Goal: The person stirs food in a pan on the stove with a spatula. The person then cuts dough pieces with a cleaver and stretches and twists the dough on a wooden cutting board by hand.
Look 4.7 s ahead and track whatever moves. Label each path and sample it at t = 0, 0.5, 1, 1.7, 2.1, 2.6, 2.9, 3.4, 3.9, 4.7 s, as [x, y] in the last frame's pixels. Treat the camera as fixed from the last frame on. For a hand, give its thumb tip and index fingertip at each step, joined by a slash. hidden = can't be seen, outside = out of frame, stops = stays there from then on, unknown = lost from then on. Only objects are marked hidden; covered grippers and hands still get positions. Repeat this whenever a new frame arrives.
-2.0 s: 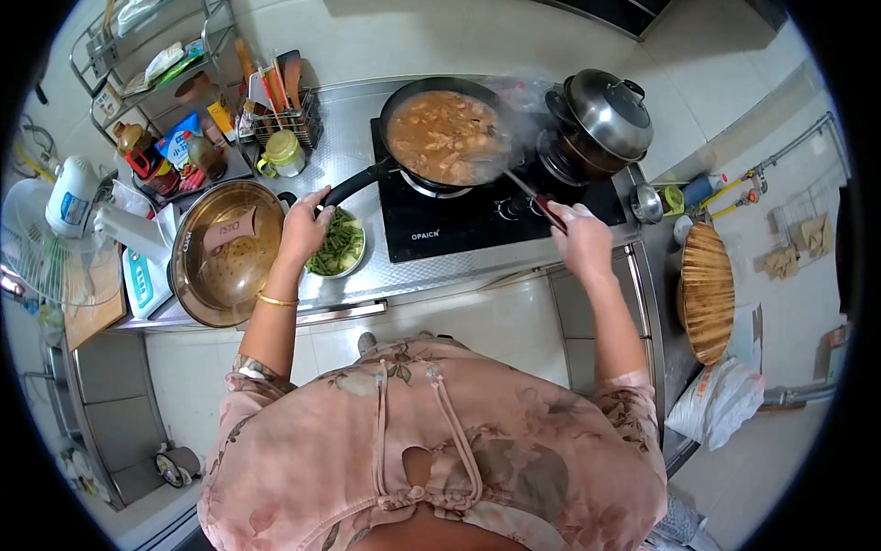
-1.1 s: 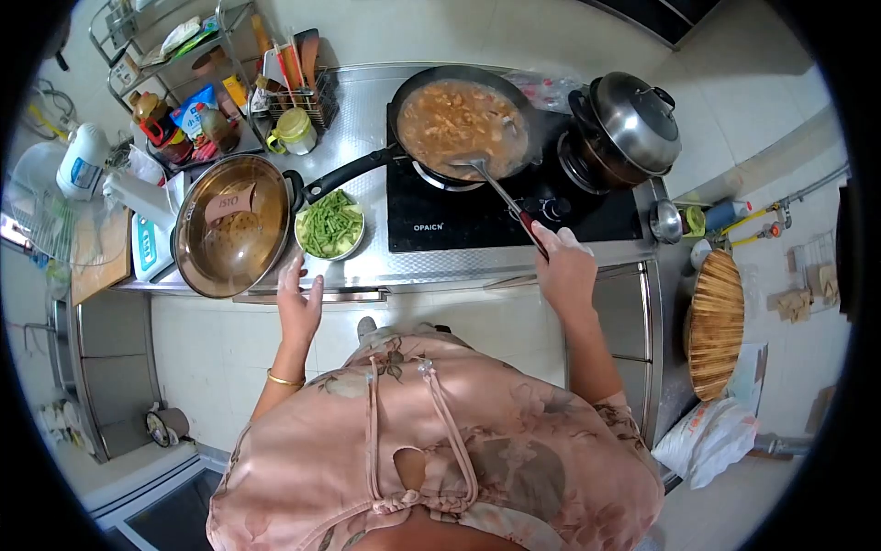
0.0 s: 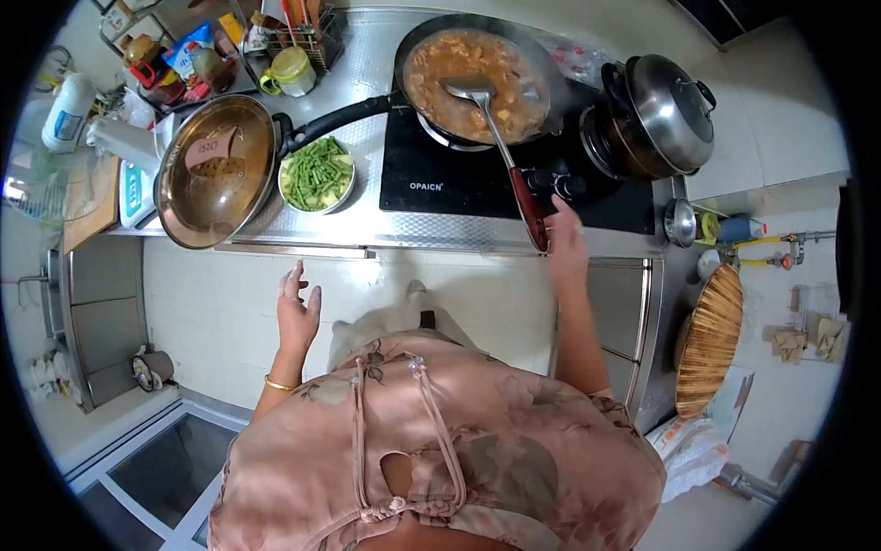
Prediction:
black stove knob: [537, 182] [534, 177] [546, 178] [458, 190] hidden hidden hidden hidden hidden hidden
left hand: [317, 290]/[300, 262] [303, 350]/[290, 330] [316, 381]/[305, 365] [308, 390]/[294, 375] [241, 415]/[227, 407] [166, 375]/[160, 370] [141, 360]/[139, 358] [90, 279]/[90, 272] [80, 233]/[81, 226] [86, 204]/[87, 191]
right hand: [550, 218]/[552, 204] [539, 185]/[559, 171] [550, 177]/[558, 159] [419, 256]/[421, 234] [231, 347]/[217, 332] [142, 298]/[138, 290] [118, 268]/[118, 263] [91, 228]/[93, 221] [90, 200]/[88, 191] [89, 211]/[90, 198]

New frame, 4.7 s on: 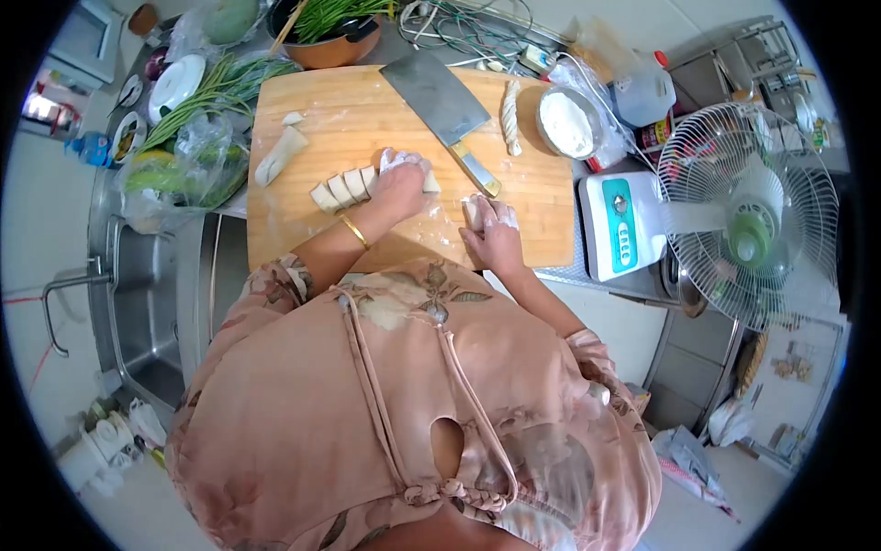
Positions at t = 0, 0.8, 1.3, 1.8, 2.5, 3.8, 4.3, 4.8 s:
dough piece: [474, 212] [481, 213] [475, 223] [468, 235] hidden [458, 206] [468, 213] [478, 225]
dough piece: [431, 182] [431, 182] [431, 182] [411, 190] [382, 201] [395, 201] stops
left hand: [432, 198]/[426, 169] [440, 194]/[443, 169] [416, 168]/[414, 145] [438, 209]/[446, 180] [391, 206]/[380, 187] [457, 218]/[464, 198] [467, 208]/[466, 204] [461, 217]/[457, 209]
right hand: [472, 227]/[478, 200] [474, 228]/[490, 211] [453, 225]/[448, 205] [475, 238]/[476, 223] [465, 212]/[466, 196] [528, 191]/[524, 191] [504, 230]/[507, 207] [488, 231]/[491, 213]

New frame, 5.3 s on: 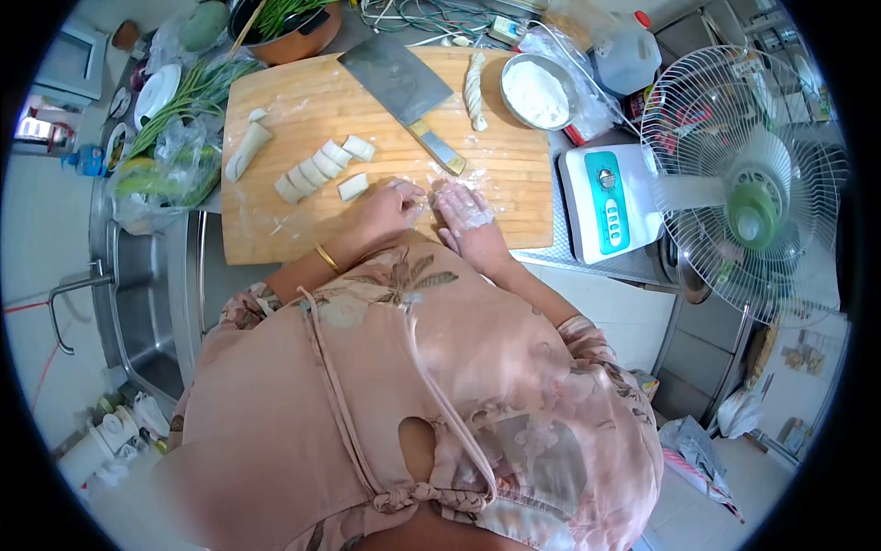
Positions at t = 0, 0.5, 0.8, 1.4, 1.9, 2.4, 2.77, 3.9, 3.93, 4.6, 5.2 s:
dough piece: [434, 202] [435, 201] [448, 200] [444, 211] [441, 209] [443, 200] [440, 203] hidden hidden [463, 194] [432, 193]
dough piece: [352, 186] [352, 186] [352, 186] [352, 186] [352, 186] [352, 186] [352, 186] [442, 193] [444, 193] [501, 169] [455, 189]
left hand: [418, 208]/[419, 195] [422, 210]/[425, 194] [431, 204]/[428, 184] [439, 214]/[439, 208] [436, 210]/[436, 205] [432, 196]/[433, 194] [433, 201]/[433, 195] [441, 206]/[443, 183] [441, 205]/[443, 182] [451, 213]/[457, 184] [428, 177]/[436, 150]
right hand: [443, 232]/[445, 198] [447, 229]/[451, 192] [452, 209]/[468, 193] [443, 222]/[441, 208] [451, 209]/[446, 205] [453, 201]/[451, 196] [443, 204]/[444, 201] [439, 195]/[434, 190] [441, 196]/[437, 190] [501, 176]/[511, 164] [457, 203]/[464, 181]

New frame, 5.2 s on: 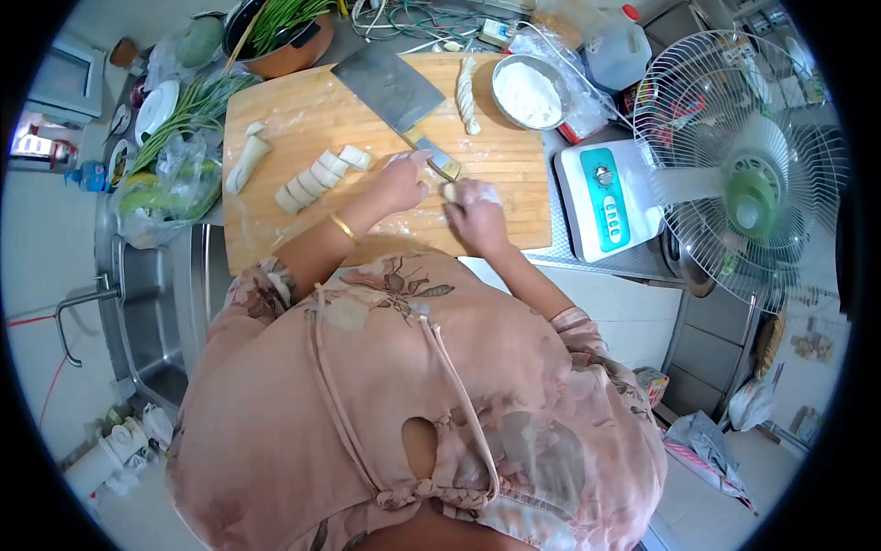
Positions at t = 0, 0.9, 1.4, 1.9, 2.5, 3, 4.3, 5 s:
dough piece: [427, 198] [384, 200] [359, 207] [359, 207] [359, 207] [359, 207] [364, 204] [369, 217]
dough piece: [450, 193] [434, 194] [425, 195] [439, 195] [432, 208] [438, 209] hidden [367, 209]
left hand: [423, 182]/[430, 155] [383, 215]/[385, 192] [428, 210]/[430, 189] [423, 195]/[423, 195] [411, 226]/[431, 196] [420, 242]/[433, 202] [354, 209]/[350, 209] [361, 223]/[350, 209]
right hand: [452, 207]/[459, 185] [421, 194]/[411, 178] [432, 206]/[433, 191] [453, 197]/[448, 193] [440, 231]/[438, 197] [450, 237]/[449, 206] [374, 203]/[380, 193] [383, 210]/[386, 196]

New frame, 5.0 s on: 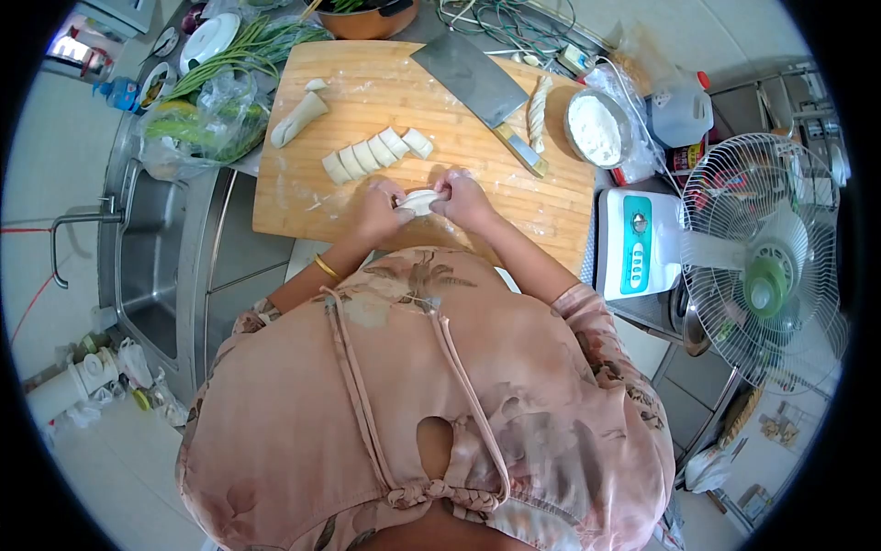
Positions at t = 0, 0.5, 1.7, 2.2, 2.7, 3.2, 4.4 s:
dough piece: [418, 207] [424, 217] [427, 226] [430, 229] [431, 209] [442, 208] [437, 215]
dough piece: [420, 198] [424, 206] [427, 222] [430, 223] [431, 205] [442, 204] [438, 210]
left hand: [409, 211]/[401, 194] [403, 217]/[403, 198] [411, 225]/[406, 228] [415, 239]/[416, 220] [432, 221]/[434, 199] [434, 218]/[434, 193] [426, 213]/[420, 210]
right hand: [435, 204]/[441, 191] [443, 210]/[445, 193] [447, 226]/[452, 216] [446, 238]/[445, 217] [441, 219]/[440, 194] [454, 215]/[457, 199] [496, 176]/[507, 159]

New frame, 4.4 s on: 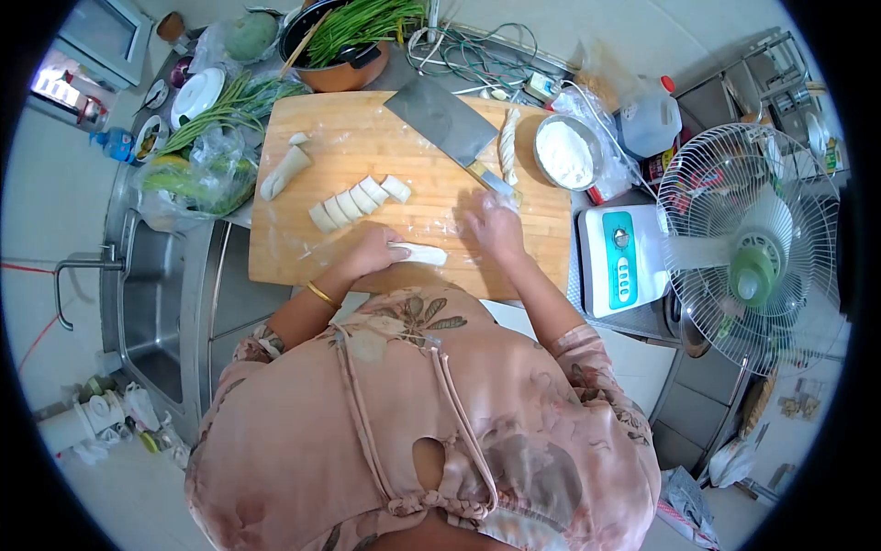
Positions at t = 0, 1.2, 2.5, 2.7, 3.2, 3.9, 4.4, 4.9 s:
cleaver: [449, 131] [536, 259] [566, 239] [561, 234] [568, 234] stops
dough piece: [420, 255] [420, 252] [420, 251] [419, 251] [427, 253] [441, 201] [455, 143] [463, 148]
dough piece: [420, 251] [420, 249] [421, 249] [419, 248] [427, 250] [444, 198] [457, 140] [466, 146]
left hand: [408, 254]/[403, 252] [413, 250]/[403, 249] [414, 249]/[405, 248] [412, 250]/[403, 249] [420, 253]/[411, 238] [439, 177]/[434, 172] [448, 120]/[443, 121] [454, 141]/[457, 147]
right hand: [472, 213]/[480, 195] [561, 315]/[574, 303] [585, 297]/[601, 290] [583, 291]/[597, 277] [493, 275]/[506, 252] [438, 200]/[437, 202] [460, 145]/[453, 146] [487, 156]/[486, 141]

